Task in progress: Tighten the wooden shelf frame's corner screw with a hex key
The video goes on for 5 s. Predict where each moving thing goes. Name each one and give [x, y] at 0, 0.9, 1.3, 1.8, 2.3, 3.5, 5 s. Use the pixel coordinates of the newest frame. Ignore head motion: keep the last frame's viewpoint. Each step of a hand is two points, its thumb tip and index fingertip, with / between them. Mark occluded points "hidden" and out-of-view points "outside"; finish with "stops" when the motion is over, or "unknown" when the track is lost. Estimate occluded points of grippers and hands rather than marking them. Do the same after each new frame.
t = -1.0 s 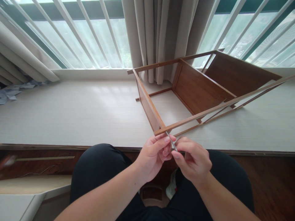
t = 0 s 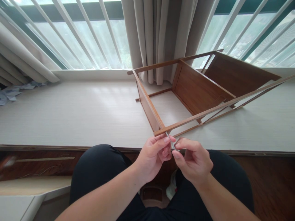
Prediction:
metal hex key: [172, 144] [173, 145] [172, 144] [172, 144] [173, 145] [185, 135] hidden
left hand: [171, 137]/[174, 141] [171, 137]/[174, 141] [171, 137]/[174, 141] [171, 137]/[174, 142] [171, 137]/[173, 142] [160, 138]/[160, 144] [140, 159]/[139, 151]
right hand: [172, 151]/[175, 150] [172, 152]/[176, 153] [174, 151]/[172, 157] [175, 152]/[172, 157] [171, 155]/[175, 150] [191, 128]/[184, 135] [161, 141]/[159, 142]

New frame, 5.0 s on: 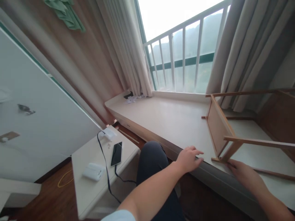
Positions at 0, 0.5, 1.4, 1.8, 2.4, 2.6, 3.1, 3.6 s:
metal hex key: hidden hidden hidden hidden [185, 198] [190, 199] [209, 198] [215, 195]
left hand: [205, 160]/[204, 154] [118, 143]/[116, 141] [117, 143]/[115, 141] [117, 137]/[116, 136] [177, 189]/[175, 190] [185, 189]/[182, 191] unknown

